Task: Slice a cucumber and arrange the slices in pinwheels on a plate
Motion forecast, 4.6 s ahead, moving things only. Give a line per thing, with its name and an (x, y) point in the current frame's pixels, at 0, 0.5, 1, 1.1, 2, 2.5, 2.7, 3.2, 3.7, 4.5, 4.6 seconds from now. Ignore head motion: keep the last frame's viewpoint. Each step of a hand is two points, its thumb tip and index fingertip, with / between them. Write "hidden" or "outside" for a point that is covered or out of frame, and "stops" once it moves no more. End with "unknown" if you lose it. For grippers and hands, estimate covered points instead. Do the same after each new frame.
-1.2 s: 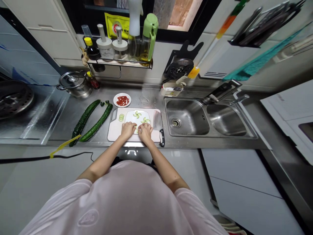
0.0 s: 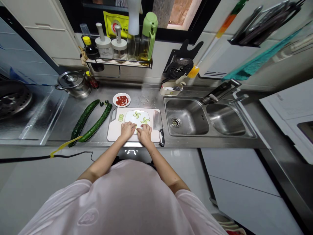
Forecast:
thin cucumber slice: (120, 119) (120, 119) (120, 119) (120, 119) (120, 119) (120, 119) (120, 119) (120, 119) (120, 119) (129, 120) (129, 121)
right hand: (139, 132)/(137, 130) (138, 131)/(136, 130) (138, 131)/(137, 130) (138, 131)/(137, 130) (136, 131)/(135, 129) (137, 131)/(136, 128) (138, 130)/(136, 129) (143, 127)/(140, 127) (146, 129)/(144, 129) (132, 119)/(132, 119) (131, 118)/(131, 120)

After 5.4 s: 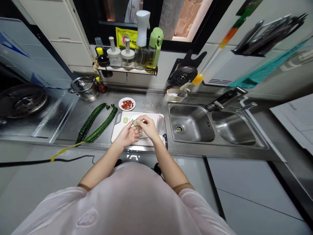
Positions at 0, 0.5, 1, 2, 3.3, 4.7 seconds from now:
thin cucumber slice: (135, 123) (134, 121) (135, 122) (134, 122) (140, 132) (140, 133)
left hand: (134, 120)/(140, 128) (134, 123)/(132, 123) (134, 123)/(131, 123) (136, 124)/(132, 117) (138, 131)/(138, 132) (137, 134)/(141, 134)
right hand: (138, 120)/(138, 122) (137, 121)/(138, 123) (138, 121)/(138, 123) (140, 122)/(140, 124) (143, 131)/(144, 132) (144, 131)/(145, 131)

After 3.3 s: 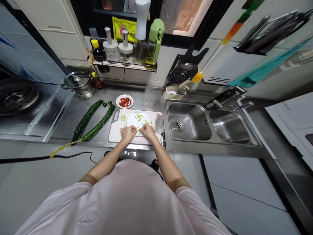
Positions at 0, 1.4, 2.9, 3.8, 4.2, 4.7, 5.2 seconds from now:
left hand: (136, 130)/(136, 130) (135, 133)/(139, 133) (135, 134)/(138, 134) (134, 133)/(137, 132) (124, 123)/(125, 120) (123, 121)/(121, 118) (122, 121)/(121, 119)

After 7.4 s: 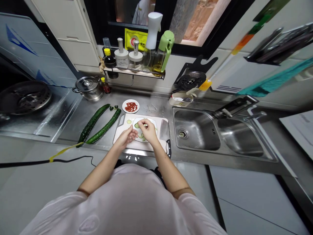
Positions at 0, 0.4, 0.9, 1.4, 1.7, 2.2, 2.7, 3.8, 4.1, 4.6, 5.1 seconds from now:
left hand: (133, 125)/(136, 133) (135, 122)/(138, 129) (137, 124)/(134, 121) (137, 125)/(134, 119) (137, 125)/(134, 117) (138, 123)/(137, 117) (137, 123)/(137, 118) (136, 125)/(137, 123) stops

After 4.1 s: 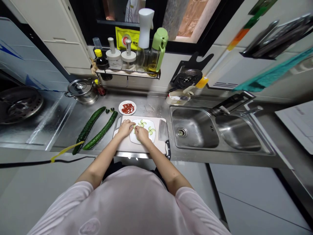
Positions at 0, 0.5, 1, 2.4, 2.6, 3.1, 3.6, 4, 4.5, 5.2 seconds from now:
thin cucumber slice: (126, 124) (126, 124) (126, 124) (126, 124) (126, 124) (126, 124) (126, 124) (126, 124) (126, 124) (132, 128)
left hand: (133, 127)/(136, 124) (134, 128)/(135, 125) (134, 128)/(135, 125) (133, 128)/(135, 126) (134, 128)/(135, 126) (133, 128)/(135, 126) (126, 126)/(127, 123) (125, 125)/(124, 122) (126, 125)/(125, 123) (130, 127)/(129, 126)
right hand: (136, 130)/(136, 129) (136, 131)/(136, 131) (136, 131)/(136, 131) (136, 131)/(136, 130) (136, 131)/(135, 130) (136, 131)/(135, 130) (142, 131)/(141, 128) (150, 136)/(148, 134) stops

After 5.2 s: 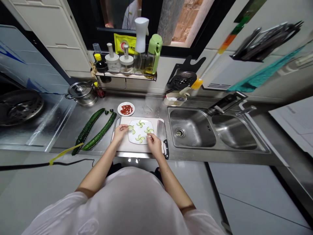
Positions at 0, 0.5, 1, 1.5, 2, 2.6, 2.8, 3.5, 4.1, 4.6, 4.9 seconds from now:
thin cucumber slice: (130, 129) (140, 137) (141, 133) (138, 133) (137, 133) (137, 132) (136, 132) (134, 131) stops
left hand: (129, 128)/(128, 127) (139, 137)/(139, 136) (138, 133)/(139, 134) (138, 131)/(141, 132) (138, 135)/(136, 127) (137, 136)/(137, 127) (137, 136)/(136, 127) (137, 135)/(134, 125) (134, 132)/(133, 126) (131, 131)/(132, 127) (131, 131)/(133, 128)
right hand: (148, 137)/(147, 135) (142, 136)/(141, 137) (144, 131)/(143, 133) (141, 132)/(141, 134) (141, 133)/(140, 135) (140, 134)/(140, 136) (140, 133)/(140, 136) (140, 133)/(139, 136) (138, 129)/(138, 130) (136, 128)/(136, 130) (136, 128)/(136, 129)

